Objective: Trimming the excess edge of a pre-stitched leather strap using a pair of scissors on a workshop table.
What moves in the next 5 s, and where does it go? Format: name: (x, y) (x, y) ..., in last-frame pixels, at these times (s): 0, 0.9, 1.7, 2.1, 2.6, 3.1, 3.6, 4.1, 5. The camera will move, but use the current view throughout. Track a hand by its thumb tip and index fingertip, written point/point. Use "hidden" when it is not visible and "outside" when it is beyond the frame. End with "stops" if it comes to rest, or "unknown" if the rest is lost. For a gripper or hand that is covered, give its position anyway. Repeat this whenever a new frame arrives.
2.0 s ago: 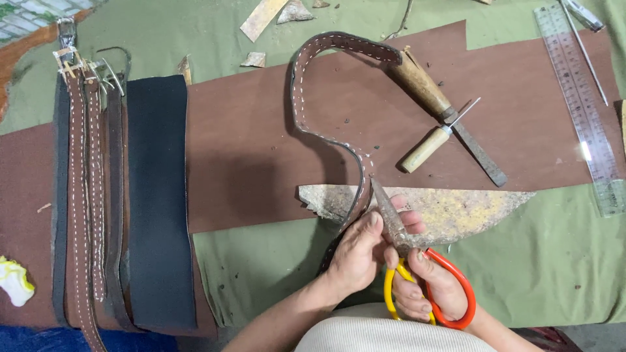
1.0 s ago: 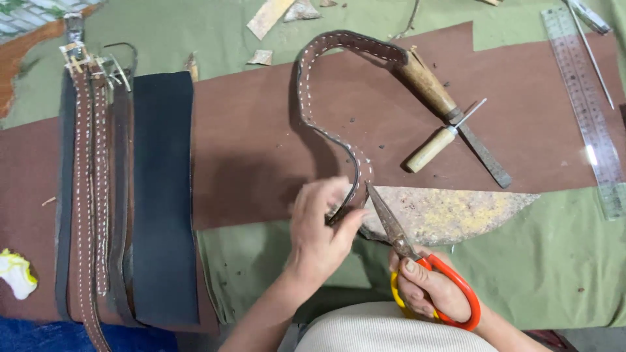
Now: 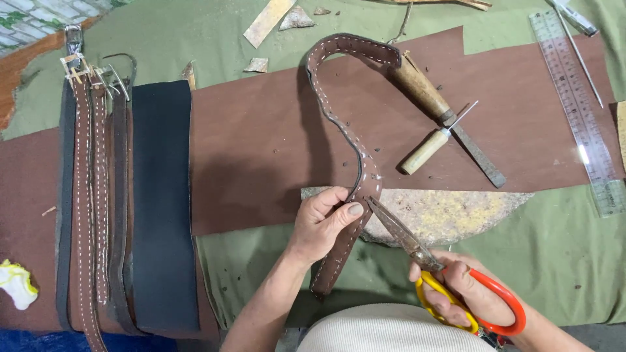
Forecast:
scissors with red and yellow handles: (422, 256) (401, 267) (393, 243) (386, 248) (400, 248) (423, 258) (432, 220) (425, 212) (418, 219)
brown white-stitched leather strap without buckle: (337, 125) (346, 127) (317, 142) (321, 143) (321, 140) (321, 137) (325, 132) (325, 139) (322, 145)
left hand: (359, 206)/(362, 206) (347, 207)/(356, 201) (365, 215)/(390, 203) (365, 215)/(389, 216) (364, 243)/(367, 233) (343, 200)/(344, 184) (350, 202)/(358, 196) (352, 213)/(347, 222) (350, 213)/(355, 214)
right hand: (457, 262)/(411, 282) (421, 268)/(398, 296) (413, 242)/(391, 267) (401, 254)/(386, 273) (402, 256)/(388, 272) (430, 281)/(406, 260) (420, 245)/(439, 205) (419, 226)/(434, 196) (412, 235)/(418, 207)

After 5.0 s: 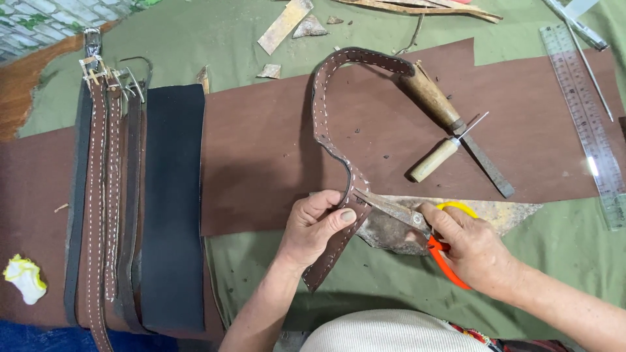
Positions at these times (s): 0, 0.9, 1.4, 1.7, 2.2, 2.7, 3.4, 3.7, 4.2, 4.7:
scissors with red and yellow handles: (421, 222) (422, 212) (421, 212) (419, 213) (417, 218) (453, 227) (429, 266) (425, 266) (414, 269) (410, 269)
brown white-stitched leather strap without buckle: (328, 146) (331, 144) (328, 147) (327, 147) (325, 152) (313, 163) (314, 162) (309, 156) (310, 162) (311, 153)
left hand: (353, 213)/(358, 214) (357, 221)/(353, 218) (355, 225)/(345, 227) (352, 227)/(340, 226) (349, 229)/(339, 229) (358, 222)/(357, 211) (354, 217)/(359, 211) (358, 217)/(355, 210) (367, 222)/(348, 229) (343, 202)/(341, 224)
right hand: (414, 237)/(421, 210) (414, 226)/(430, 194) (455, 207)/(429, 194) (449, 209)/(429, 196) (449, 218)/(424, 205) (464, 257)/(422, 231) (469, 273)/(414, 292) (464, 271)/(409, 290) (452, 277)/(395, 287) (446, 279)/(390, 286)

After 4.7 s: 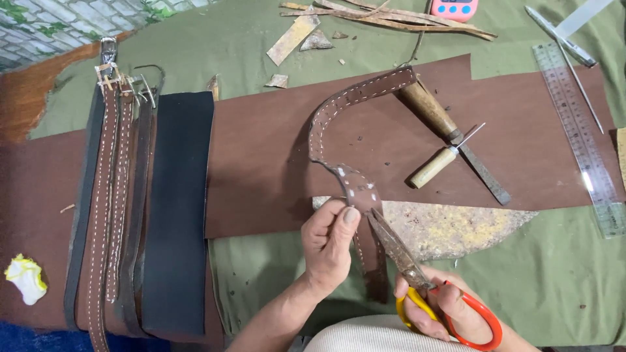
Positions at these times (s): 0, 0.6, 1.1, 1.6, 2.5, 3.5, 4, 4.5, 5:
scissors with red and yellow handles: (415, 277) (417, 271) (422, 270) (423, 266) (417, 253) (404, 276) (411, 270) (417, 286) (427, 283)
brown white-stitched leather strap without buckle: (321, 162) (319, 161) (322, 159) (320, 164) (311, 170) (307, 181) (311, 181) (324, 170) (327, 170)
left hand: (351, 210)/(348, 231) (359, 208)/(353, 221) (364, 203)/(355, 217) (363, 204)/(352, 215) (367, 195)/(358, 202) (354, 217)/(348, 225) (359, 215)/(354, 223) (372, 220)/(370, 232) (372, 218)/(382, 196)
right hand: (451, 286)/(395, 294) (454, 284)/(397, 290) (451, 282)/(402, 286) (443, 277)/(406, 288) (435, 263)/(400, 270) (419, 287)/(389, 291) (428, 281)/(392, 284) (439, 300)/(398, 300) (466, 295)/(405, 296)

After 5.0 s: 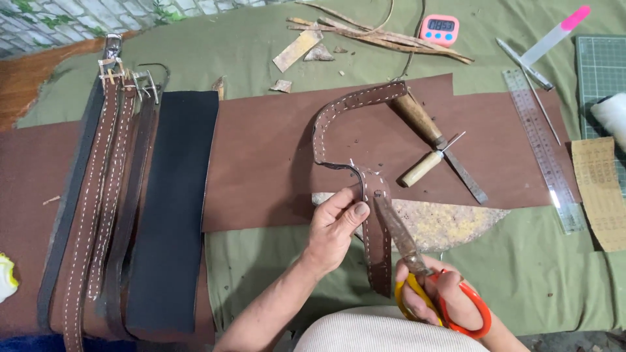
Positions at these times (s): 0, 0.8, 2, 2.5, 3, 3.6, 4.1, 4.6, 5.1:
scissors with red and yellow handles: (416, 264) (420, 228) (417, 240) (413, 244) (413, 239) (416, 241) (415, 240) (418, 251) (413, 261)
brown white-stitched leather strap without buckle: (326, 163) (324, 140) (333, 135) (337, 132) (326, 148) (334, 144) (331, 144) (358, 135) (359, 145)
left hand: (366, 207)/(374, 189) (375, 176)/(374, 178) (370, 182)/(360, 193) (368, 180)/(357, 196) (365, 209)/(374, 210) (401, 217)/(420, 212) (376, 191)/(371, 190) (365, 194)/(363, 197) (361, 198)/(368, 203)
right hand: (450, 270)/(395, 279) (453, 230)/(399, 248) (448, 247)/(397, 258) (427, 260)/(399, 267) (405, 256)/(400, 256) (410, 261)/(401, 268) (410, 256)/(398, 260) (428, 268)/(405, 274) (428, 278)/(402, 285)

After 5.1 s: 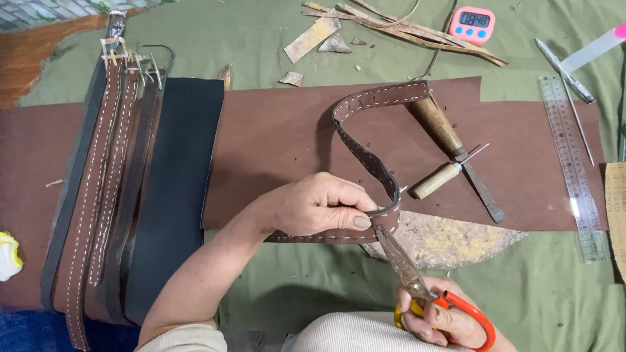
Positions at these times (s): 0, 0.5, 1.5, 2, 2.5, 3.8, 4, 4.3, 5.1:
scissors with red and yellow handles: (417, 287) (410, 284) (407, 252) (401, 260) (405, 258) (417, 268) (416, 268) (423, 253) (410, 263)
brown white-stitched leather strap without buckle: (370, 162) (369, 164) (349, 174) (349, 175) (343, 166) (364, 165) (363, 166) (368, 167) (361, 165)
left hand: (366, 223)/(373, 226) (368, 215)/(375, 222) (387, 220)/(414, 223) (384, 228)/(404, 238) (377, 225)/(378, 209) (365, 205)/(367, 213) (364, 209)/(368, 210) (366, 205)/(377, 213) (359, 203)/(366, 202)
right hand: (431, 311)/(403, 310) (420, 306)/(397, 310) (416, 264)/(400, 275) (402, 280)/(393, 289) (403, 273)/(389, 275) (449, 276)/(391, 272) (445, 279)/(390, 273) (448, 268)/(394, 261) (444, 266)/(387, 275)

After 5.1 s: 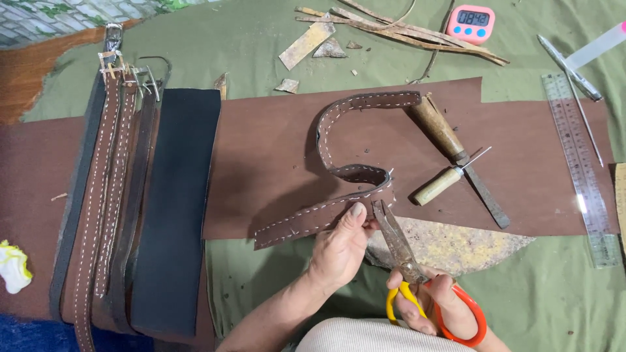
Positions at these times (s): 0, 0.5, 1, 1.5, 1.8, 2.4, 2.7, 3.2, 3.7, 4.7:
brown white-stitched leather strap without buckle: (359, 173) (364, 172) (360, 181) (357, 176) (355, 179) (346, 185) (351, 182) (362, 176) (363, 182) (361, 181)
left hand: (358, 212)/(365, 211) (361, 217)/(371, 220) (363, 212)/(368, 214) (384, 227)/(401, 227) (387, 229)/(413, 230) (387, 241)/(382, 214) (371, 209)/(379, 218) (359, 196)/(374, 212) (366, 205)/(372, 205) (383, 225)/(412, 217)
right hand: (446, 276)/(389, 284) (445, 286)/(388, 289) (435, 283)/(393, 295) (410, 282)/(400, 283) (409, 283)/(397, 289) (404, 278)/(395, 283) (414, 279)/(387, 285) (432, 273)/(399, 295) (424, 281)/(393, 293) (428, 273)/(397, 288)

